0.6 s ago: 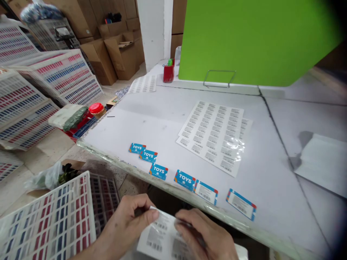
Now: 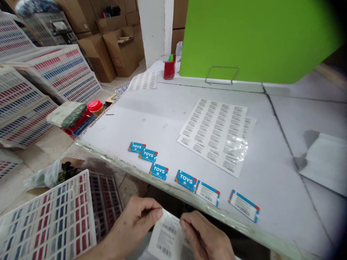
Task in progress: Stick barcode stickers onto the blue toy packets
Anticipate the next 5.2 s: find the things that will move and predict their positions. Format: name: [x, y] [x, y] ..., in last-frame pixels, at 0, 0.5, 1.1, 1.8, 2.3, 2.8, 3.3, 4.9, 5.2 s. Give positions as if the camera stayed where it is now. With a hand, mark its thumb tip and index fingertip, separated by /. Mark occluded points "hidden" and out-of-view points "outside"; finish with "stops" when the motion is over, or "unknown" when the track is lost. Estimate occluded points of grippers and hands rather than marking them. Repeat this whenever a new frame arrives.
white barcode sticker sheet: [172, 242] [167, 238] [181, 232] hidden hidden hidden hidden [151, 218] [152, 218]
white barcode sticker: hidden [170, 222] [197, 210] [187, 182] [187, 182] [185, 181] [185, 181] [184, 183] [184, 183]
left hand: [165, 210]/[161, 227] [167, 206]/[162, 224] [165, 199]/[165, 212] [172, 202]/[177, 207] [172, 201]/[178, 206] [173, 201]/[178, 203] [173, 201]/[179, 204] [150, 192]/[137, 208] [153, 192]/[151, 207]
right hand: [182, 223]/[178, 224] [181, 221]/[174, 211] [202, 206]/[198, 207] [190, 175]/[189, 182] [189, 174]/[188, 182] [188, 176]/[187, 179] [185, 171]/[194, 157] [161, 206]/[155, 195] [162, 205]/[156, 196]

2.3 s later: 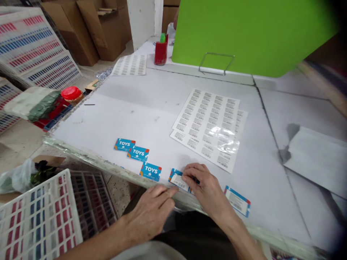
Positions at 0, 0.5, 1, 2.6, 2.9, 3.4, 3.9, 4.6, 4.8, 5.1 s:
white barcode sticker sheet: hidden hidden hidden [143, 238] [144, 236] [148, 237] [150, 239] [150, 244] [152, 246] [153, 249]
left hand: [166, 206]/[173, 211] [167, 205]/[172, 206] [167, 204]/[173, 207] [141, 206]/[126, 227] [145, 205]/[142, 221] [143, 200]/[129, 223] [148, 210]/[146, 223] [148, 205]/[133, 228] [153, 214]/[149, 230] [152, 215]/[151, 229]
right hand: [185, 175]/[183, 183] [183, 176]/[182, 180] [179, 171]/[188, 155] [155, 219]/[147, 206] [156, 217]/[149, 207] [158, 224]/[151, 214] [159, 220]/[152, 212] [159, 227]/[152, 220] [161, 222]/[154, 213] [161, 223]/[156, 220]

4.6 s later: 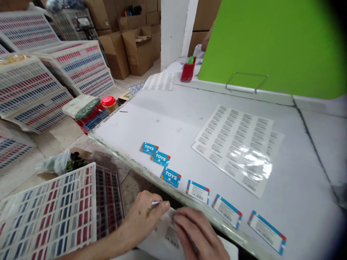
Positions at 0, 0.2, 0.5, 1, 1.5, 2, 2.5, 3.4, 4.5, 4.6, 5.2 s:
white barcode sticker sheet: [170, 237] [173, 240] [174, 244] [175, 246] [177, 250] [176, 248] [175, 251] [172, 243] [163, 209] [154, 212] [161, 207]
white barcode sticker: hidden hidden hidden hidden hidden hidden [178, 228] [174, 222] [171, 181] stops
left hand: [170, 202]/[155, 219] [175, 211]/[169, 226] [174, 211]/[171, 225] [177, 207]/[164, 225] [179, 211]/[165, 233] [175, 213]/[169, 227] [176, 214]/[173, 225] [170, 205]/[161, 220] [157, 198]/[160, 205] [158, 198]/[160, 203] [160, 197]/[161, 202]
right hand: [179, 226]/[173, 217] [181, 222]/[175, 211] [181, 222]/[177, 218] [184, 229]/[177, 224] [184, 226]/[179, 220] [182, 223]/[179, 227] [182, 226]/[175, 222] [185, 233]/[178, 221] [176, 175]/[175, 181] [174, 173]/[173, 180] [174, 174]/[172, 179]

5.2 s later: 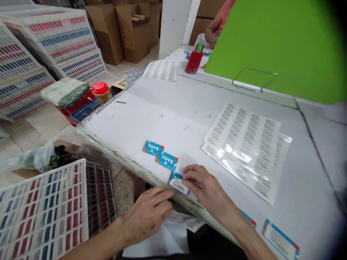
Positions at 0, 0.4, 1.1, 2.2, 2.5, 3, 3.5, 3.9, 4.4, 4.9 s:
blue toy packet: [206, 196] [206, 196] [206, 196] [206, 196] [206, 196] [206, 196] [206, 196] [206, 196] [202, 194] [195, 197]
blue toy packet: [178, 182] [178, 182] [178, 182] [178, 182] [176, 182] [172, 181] [166, 183] [204, 189] [207, 193] [200, 198]
white barcode sticker: [179, 186] [179, 185] [178, 183] [177, 184] [176, 183] [171, 182] [166, 185] [206, 193] [208, 196] [200, 200]
left hand: [171, 209]/[171, 214] [171, 208]/[171, 214] [167, 205]/[169, 211] [169, 205]/[170, 213] [169, 207]/[170, 214] [165, 206]/[169, 211] [156, 210]/[159, 208] [167, 216]/[169, 215] [175, 217]/[178, 216] [180, 216]/[182, 218]
right hand: [185, 180]/[182, 186] [184, 179]/[182, 186] [182, 179]/[181, 185] [188, 174]/[194, 172] [181, 185]/[182, 177] [177, 190]/[178, 185] [172, 191]/[171, 185] [216, 205]/[207, 186] [222, 198]/[213, 201] [211, 199]/[204, 193]

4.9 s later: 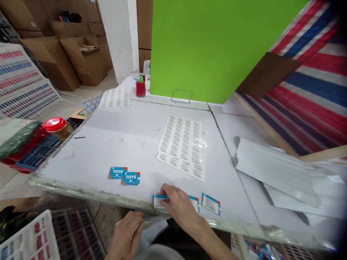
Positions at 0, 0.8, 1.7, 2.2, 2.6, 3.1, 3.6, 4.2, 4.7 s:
blue toy packet: [211, 204] [188, 201] [211, 204] [302, 239] hidden hidden hidden hidden hidden
blue toy packet: [192, 204] [187, 201] [210, 203] [305, 239] hidden hidden hidden hidden hidden
blue toy packet: [162, 202] [187, 200] [215, 203] [329, 245] hidden hidden hidden hidden hidden
blue toy packet: [162, 201] [186, 200] [212, 202] [314, 242] hidden hidden hidden hidden hidden
blue toy packet: [131, 178] [131, 178] [131, 178] [131, 178] [131, 178] [133, 179] [173, 192] [191, 196] [202, 197]
white barcode sticker: [160, 204] [185, 201] [212, 205] hidden hidden hidden hidden hidden hidden
left hand: [143, 224]/[147, 225] [145, 223]/[148, 223] [151, 222]/[152, 217] unknown
right hand: [167, 199]/[162, 197] [189, 203]/[181, 195] [222, 210]/[212, 199] [302, 238]/[295, 233] unknown

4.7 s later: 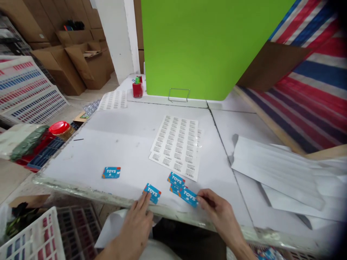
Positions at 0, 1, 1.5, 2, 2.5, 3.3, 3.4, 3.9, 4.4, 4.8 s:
white barcode sticker sheet: [114, 227] [114, 227] [114, 227] [114, 227] [114, 227] [114, 227] [114, 227] [114, 227] [143, 246] [143, 231]
blue toy packet: [189, 196] [210, 199] [213, 208] [212, 210] [212, 210] [212, 210] [212, 210] [201, 204] [199, 210] [199, 210]
blue toy packet: [152, 193] [142, 189] stops
blue toy packet: [176, 180] [165, 180] [164, 189] [163, 191] [160, 196] stops
blue toy packet: [177, 190] [185, 195] [187, 197] [187, 197] [187, 197] [179, 200] stops
left hand: [146, 219]/[150, 223] [161, 215]/[164, 214] [159, 225]/[163, 230] [132, 219]/[137, 215] [139, 219]/[144, 211] [142, 216]/[144, 216] [143, 216]/[143, 218] [142, 218]/[142, 220] [118, 223]/[114, 237] [110, 211]/[113, 205]
right hand: [198, 197]/[198, 201] [189, 219]/[183, 200] [199, 228]/[207, 205] [145, 218]/[143, 200] [159, 213]/[154, 195] [183, 226]/[173, 206] [190, 227]/[183, 205] [188, 227]/[197, 206] [175, 248]/[174, 219] [170, 231]/[170, 237]

